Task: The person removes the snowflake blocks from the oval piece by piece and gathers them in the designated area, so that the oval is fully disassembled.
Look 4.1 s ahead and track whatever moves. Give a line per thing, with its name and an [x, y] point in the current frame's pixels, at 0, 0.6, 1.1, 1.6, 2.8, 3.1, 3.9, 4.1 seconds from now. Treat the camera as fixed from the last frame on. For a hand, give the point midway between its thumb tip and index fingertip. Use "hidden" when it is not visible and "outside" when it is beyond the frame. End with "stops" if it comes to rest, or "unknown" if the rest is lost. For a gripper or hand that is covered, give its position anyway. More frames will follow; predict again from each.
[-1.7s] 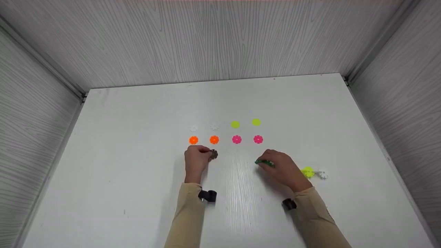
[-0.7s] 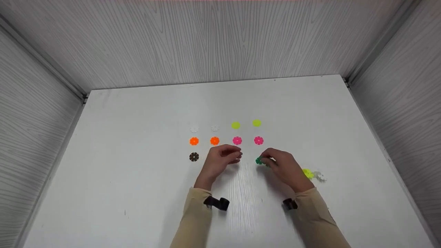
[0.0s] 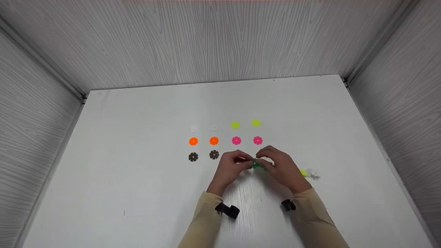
green snowflake block: [255, 165] [253, 162] [254, 164] [254, 164] [252, 164] [242, 158] [237, 155] [236, 154]
left hand: [250, 157] [248, 155] [248, 157] [249, 157] [244, 156] [237, 152] [232, 149] [231, 149]

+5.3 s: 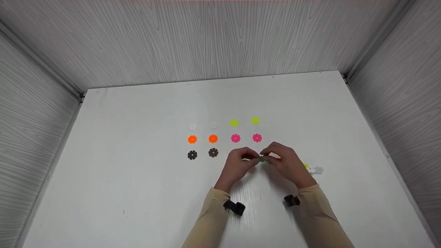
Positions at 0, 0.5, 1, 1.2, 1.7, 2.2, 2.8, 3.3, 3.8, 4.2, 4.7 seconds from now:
chain of interlocked snowflake blocks: [273, 159] [272, 157] [275, 160] [276, 161] [276, 162] [276, 162] [276, 161] [276, 158] [279, 159] [282, 157] [283, 158]
green snowflake block: [262, 159] [258, 155] [258, 158] [258, 159] [258, 160] [257, 161] [258, 159] [258, 156] [254, 153] [255, 153] [259, 153]
left hand: [257, 155] [252, 151] [253, 150] [253, 152] [252, 154] [252, 153] [253, 152] [253, 149] stops

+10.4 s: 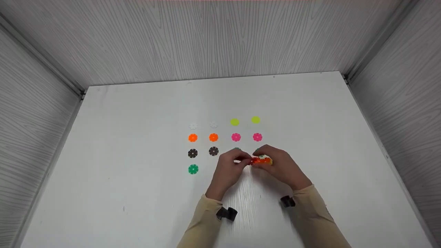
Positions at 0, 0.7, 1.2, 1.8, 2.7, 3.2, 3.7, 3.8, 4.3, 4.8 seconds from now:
red snowflake block: [253, 161] [251, 161] [248, 163] [217, 163] [215, 167] stops
left hand: [248, 155] [245, 154] [243, 155] [212, 158] [207, 160] [224, 152] [255, 162] [255, 163] [245, 154] [246, 155]
right hand: [250, 158] [253, 159] [254, 161] [258, 159] [260, 158] [259, 158] [254, 164] [253, 164] [254, 158] [254, 160]

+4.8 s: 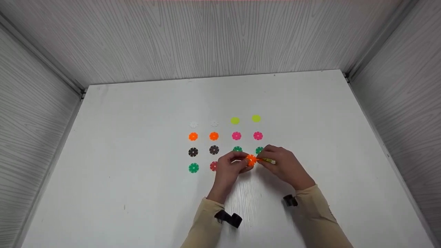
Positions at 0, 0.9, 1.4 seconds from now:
orange snowflake block: [251, 161] [241, 158] [237, 167]
left hand: [246, 154] [237, 152] [233, 159]

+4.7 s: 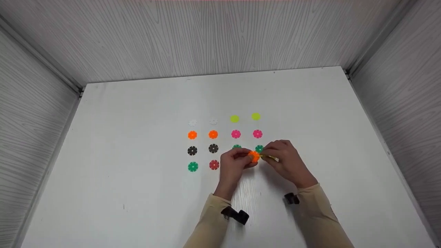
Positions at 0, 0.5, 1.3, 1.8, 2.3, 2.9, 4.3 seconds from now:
chain of interlocked snowflake blocks: [270, 158] [271, 159] [274, 150] [273, 150] [266, 152] [263, 151] [261, 155]
orange snowflake block: [254, 157] [255, 159] [262, 168] stops
left hand: [250, 150] [250, 152] [256, 159] [255, 155] [256, 147] [248, 146] [249, 147]
right hand: [258, 155] [258, 157] [266, 148] [265, 147] [261, 147] [260, 149] [256, 154]

